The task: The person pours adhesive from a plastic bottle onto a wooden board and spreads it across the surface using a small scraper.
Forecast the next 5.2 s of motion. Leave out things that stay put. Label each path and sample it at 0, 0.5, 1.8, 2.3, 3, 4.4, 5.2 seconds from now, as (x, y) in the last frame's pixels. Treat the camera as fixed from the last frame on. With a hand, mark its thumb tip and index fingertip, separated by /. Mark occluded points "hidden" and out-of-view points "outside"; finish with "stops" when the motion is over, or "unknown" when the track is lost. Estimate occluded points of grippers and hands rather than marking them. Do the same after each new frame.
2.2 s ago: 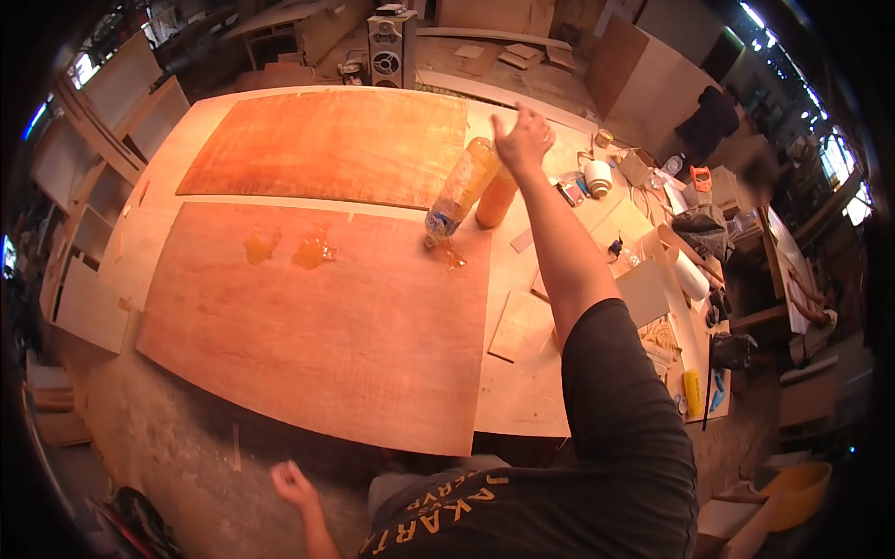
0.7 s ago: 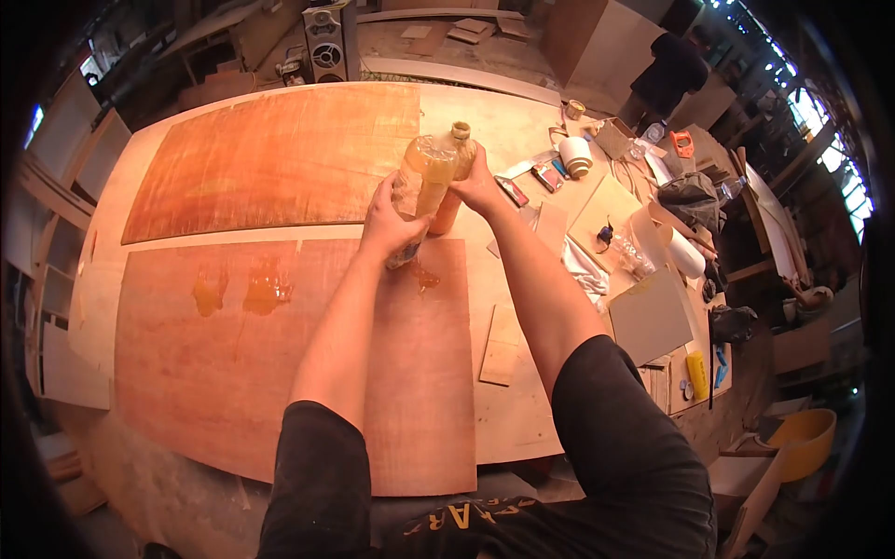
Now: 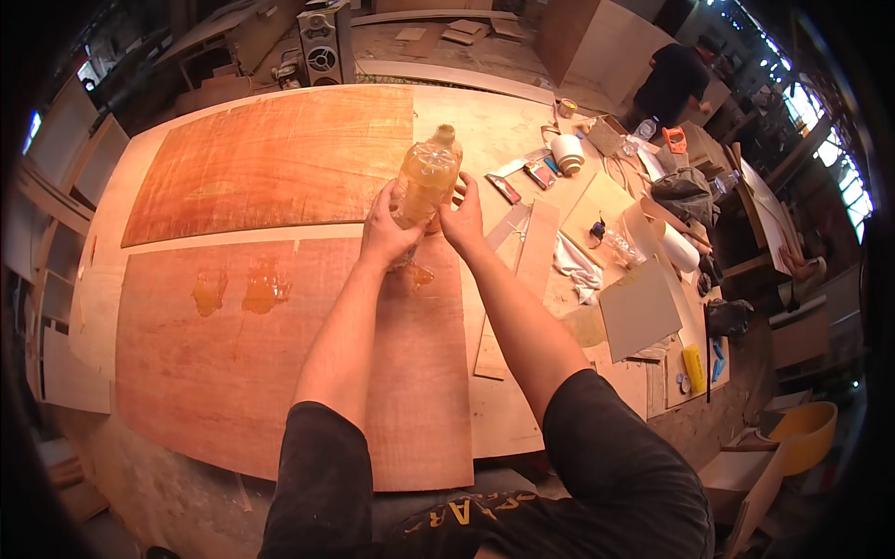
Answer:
clear plastic adhesive bottle with blue label: (418, 196) (420, 204) (426, 208) (437, 201) stops
plastic bottle of amber adhesive: (443, 175) (448, 175) (451, 150) stops
left hand: (428, 221)/(394, 181) (437, 225)/(393, 184) (437, 239)/(401, 202) (444, 232)/(418, 192) (451, 247)/(414, 203) (455, 248)/(418, 208) (448, 258)/(404, 217)
right hand: (443, 204)/(460, 174) (449, 208)/(460, 180) (421, 226)/(461, 185) (430, 225)/(466, 179) (431, 236)/(478, 191) (437, 237)/(473, 191) (454, 242)/(500, 204)

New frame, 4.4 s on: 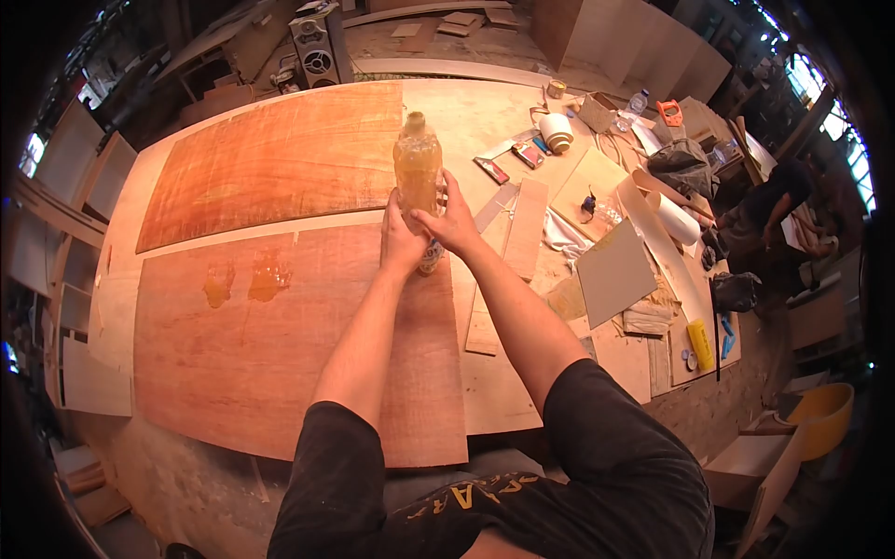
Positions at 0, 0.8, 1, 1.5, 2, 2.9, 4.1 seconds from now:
flat grey square scraper: (615, 273) (615, 273) (615, 273) (615, 273) (615, 273) (615, 273) (669, 296)
left hand: (432, 224)/(395, 190) (426, 235)/(382, 199) (406, 243)/(367, 213) (326, 424)/(300, 406) (357, 538)/(341, 536) (332, 558)/(324, 555) (606, 346)/(588, 294)
right hand: (412, 214)/(446, 170) (428, 218)/(471, 180) (442, 245)/(477, 207) (554, 402)/(555, 390) (571, 325)/(607, 288) (620, 383)/(645, 359) (694, 334)/(700, 314)

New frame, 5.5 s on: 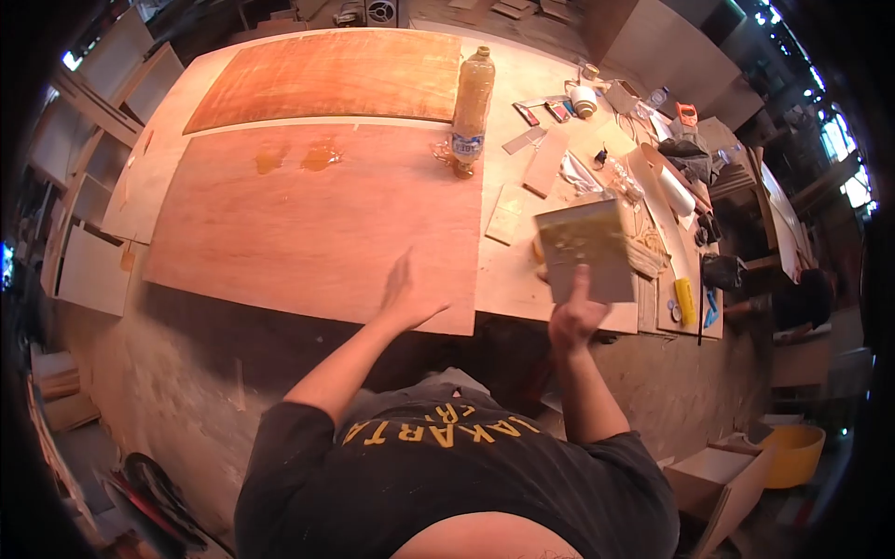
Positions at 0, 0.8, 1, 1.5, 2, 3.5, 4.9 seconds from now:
flat grey square scraper: (585, 252) (349, 277) (348, 209) (260, 145) (256, 167) (269, 134) (230, 289)
left hand: (446, 303)/(411, 247) (264, 368)/(245, 351) (251, 371)/(240, 363) (217, 370)/(208, 371) (181, 284)/(196, 287) (173, 290)/(182, 294) (167, 273)/(185, 280)
right hand: (582, 266)/(585, 253) (339, 287)/(345, 277) (340, 221)/(340, 214) (270, 146)/(263, 141) (253, 173)/(251, 171) (266, 139)/(262, 132) (219, 305)/(219, 289)

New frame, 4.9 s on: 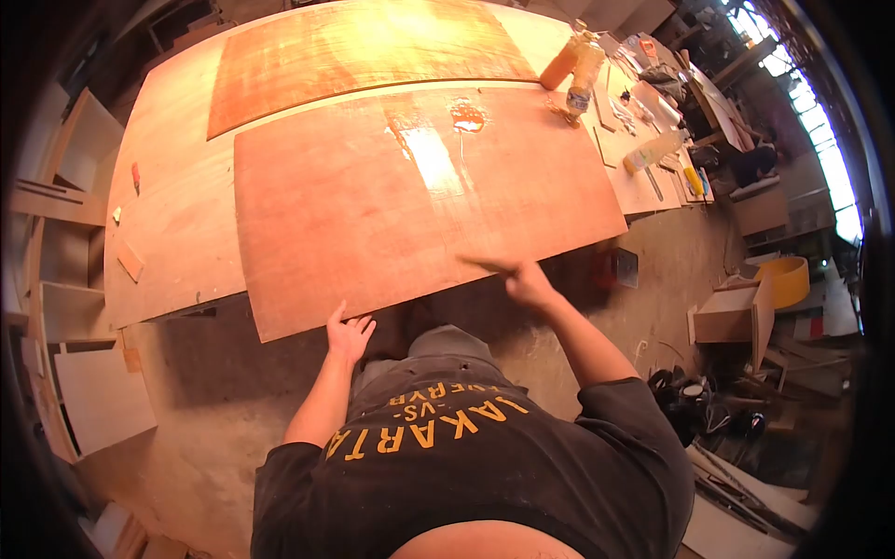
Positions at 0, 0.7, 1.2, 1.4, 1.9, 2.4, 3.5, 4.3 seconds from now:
flat grey square scraper: (485, 264) (366, 100) (369, 104) (387, 126) (450, 270) (406, 116) (345, 105) (427, 261)
left hand: (342, 301)/(355, 301) (334, 384)/(314, 397) (348, 409)/(331, 420) (335, 403)/(317, 408) (301, 386)/(275, 385) (305, 372)/(278, 369) (324, 395)/(298, 399) (303, 392)/(282, 387)
right hand: (510, 278)/(491, 265) (384, 102)/(370, 98) (387, 108)/(372, 106) (407, 130)/(390, 131) (478, 276)/(456, 271) (428, 134)/(413, 119) (356, 106)/(351, 107) (450, 276)/(436, 263)

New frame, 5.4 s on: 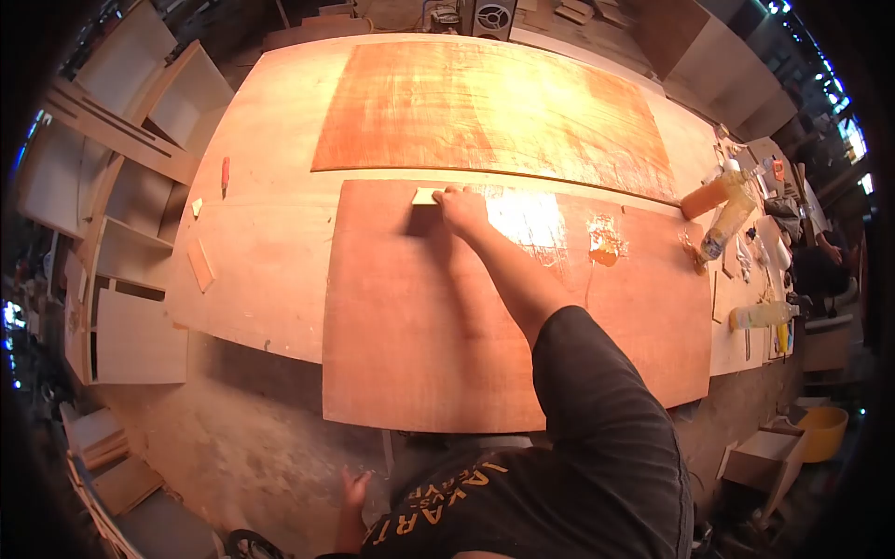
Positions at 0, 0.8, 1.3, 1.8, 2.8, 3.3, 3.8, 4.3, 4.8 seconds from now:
flat grey square scraper: (429, 197) (449, 196) (484, 309) (487, 464) (608, 215) (618, 278) (574, 206) (570, 208) (576, 247)
left hand: (367, 472)/(344, 465) (366, 472)/(343, 462) (355, 471)/(335, 458) (343, 463)/(322, 445) (430, 471)/(400, 465) (454, 449)/(424, 440) (452, 473)/(419, 463) (451, 482)/(421, 477) (450, 476)/(420, 468)
right hand: (449, 203)/(440, 199) (463, 204)/(455, 200) (507, 319)/(499, 312) (516, 470)/(502, 455) (622, 235)/(613, 222) (638, 283)/(621, 275) (587, 215)/(579, 206) (586, 220)/(574, 207) (593, 256)/(577, 246)

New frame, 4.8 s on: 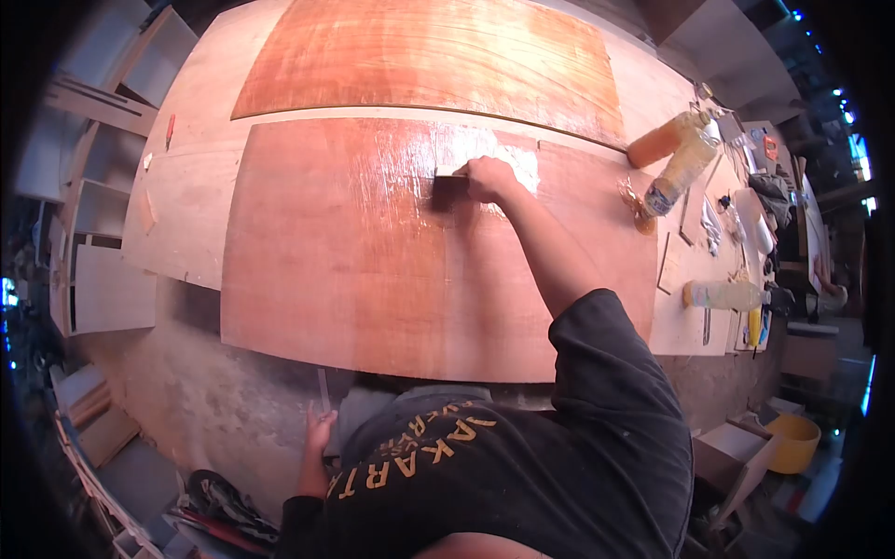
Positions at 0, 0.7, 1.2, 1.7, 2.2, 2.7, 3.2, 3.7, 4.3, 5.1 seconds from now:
flat grey square scraper: (452, 177) (443, 365) (538, 341) (517, 166) (496, 143) (496, 141) (500, 141) (495, 149) (484, 144) (484, 359)
left hand: (333, 413)/(311, 401) (322, 393)/(309, 378) (329, 366)/(325, 361) (357, 422)/(335, 409) (373, 436)/(350, 424) (375, 432)/(350, 420) (369, 437)/(346, 423) (376, 448)/(351, 437) (378, 444)/(352, 434) (349, 419)/(330, 402)
right hand: (471, 188)/(455, 177) (465, 384)/(448, 365) (535, 367)/(534, 345) (542, 182)/(526, 165) (512, 156)/(503, 144) (513, 153)/(503, 144) (520, 154)/(507, 142) (513, 161)/(499, 149) (506, 156)/(490, 151) (509, 377)/(489, 361)

